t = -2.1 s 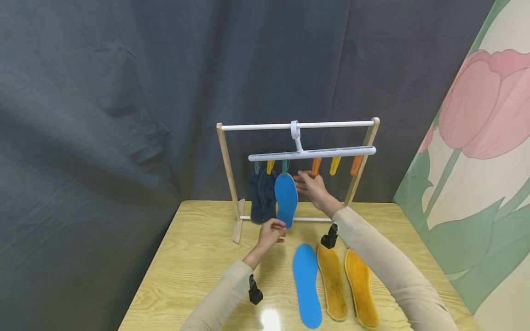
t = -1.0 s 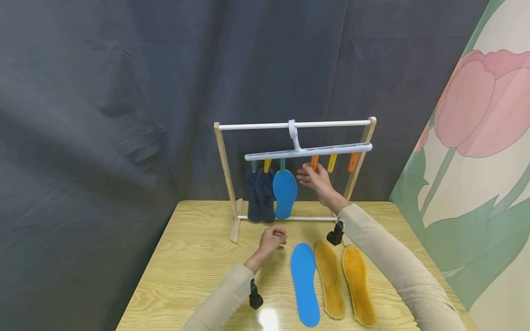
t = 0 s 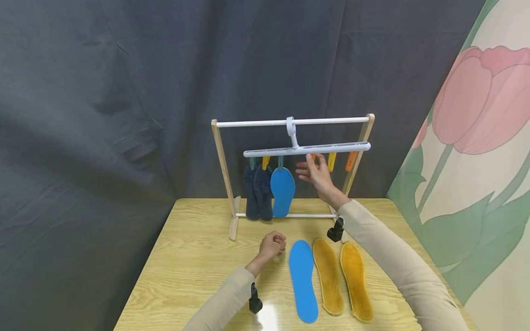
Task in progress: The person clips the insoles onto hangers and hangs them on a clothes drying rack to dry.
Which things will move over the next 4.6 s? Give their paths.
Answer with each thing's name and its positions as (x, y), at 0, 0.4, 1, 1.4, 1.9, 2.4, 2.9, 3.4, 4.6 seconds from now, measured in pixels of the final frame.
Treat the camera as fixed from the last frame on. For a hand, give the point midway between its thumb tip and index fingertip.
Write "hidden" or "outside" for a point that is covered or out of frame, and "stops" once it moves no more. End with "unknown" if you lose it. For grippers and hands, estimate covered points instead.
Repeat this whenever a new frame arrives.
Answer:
blue insole: (303, 279) (303, 279) (303, 279) (304, 280) (303, 280) (304, 279) (303, 280) (300, 278) (294, 272)
left hand: (291, 242) (292, 245) (293, 259) (296, 261) (295, 264) (294, 265) (293, 263) (293, 263) (291, 254)

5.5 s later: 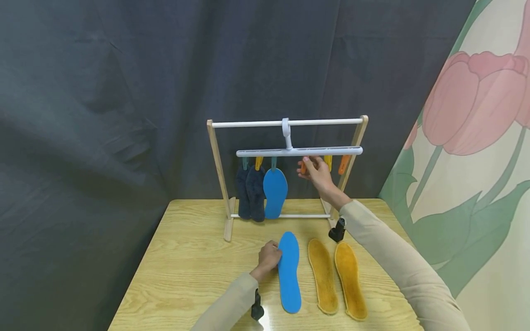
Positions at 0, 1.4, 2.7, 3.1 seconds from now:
blue insole: (288, 270) (282, 247) (285, 230) (285, 227)
left hand: (285, 248) (281, 226) (284, 209) (284, 207)

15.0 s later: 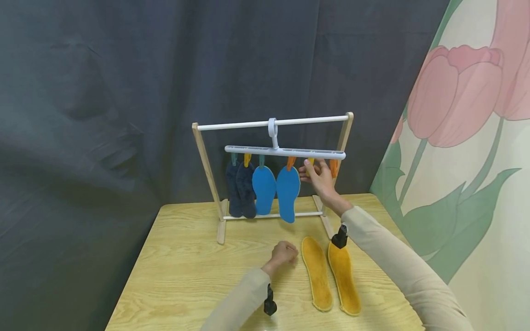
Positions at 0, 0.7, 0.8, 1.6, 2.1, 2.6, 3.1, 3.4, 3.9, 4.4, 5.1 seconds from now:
yellow fleece insole: (316, 273) (316, 273) (316, 273) (318, 274) (318, 274) (317, 273) (314, 270) (311, 268) (305, 265) (303, 260) (299, 254)
left hand: (303, 251) (310, 254) (311, 254) (308, 254) (311, 260) (312, 259) (311, 258) (308, 254) (305, 246) (305, 241) (302, 234)

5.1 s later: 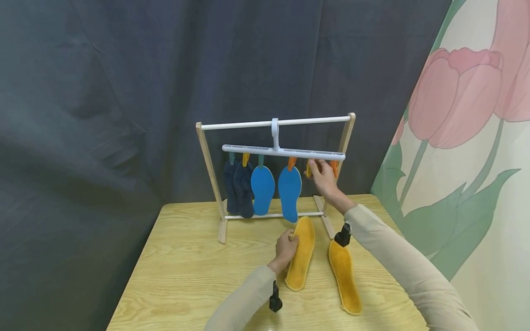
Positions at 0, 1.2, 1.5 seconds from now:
yellow fleece insole: (301, 253) (299, 238) (301, 232)
left hand: (304, 234) (301, 220) (302, 215)

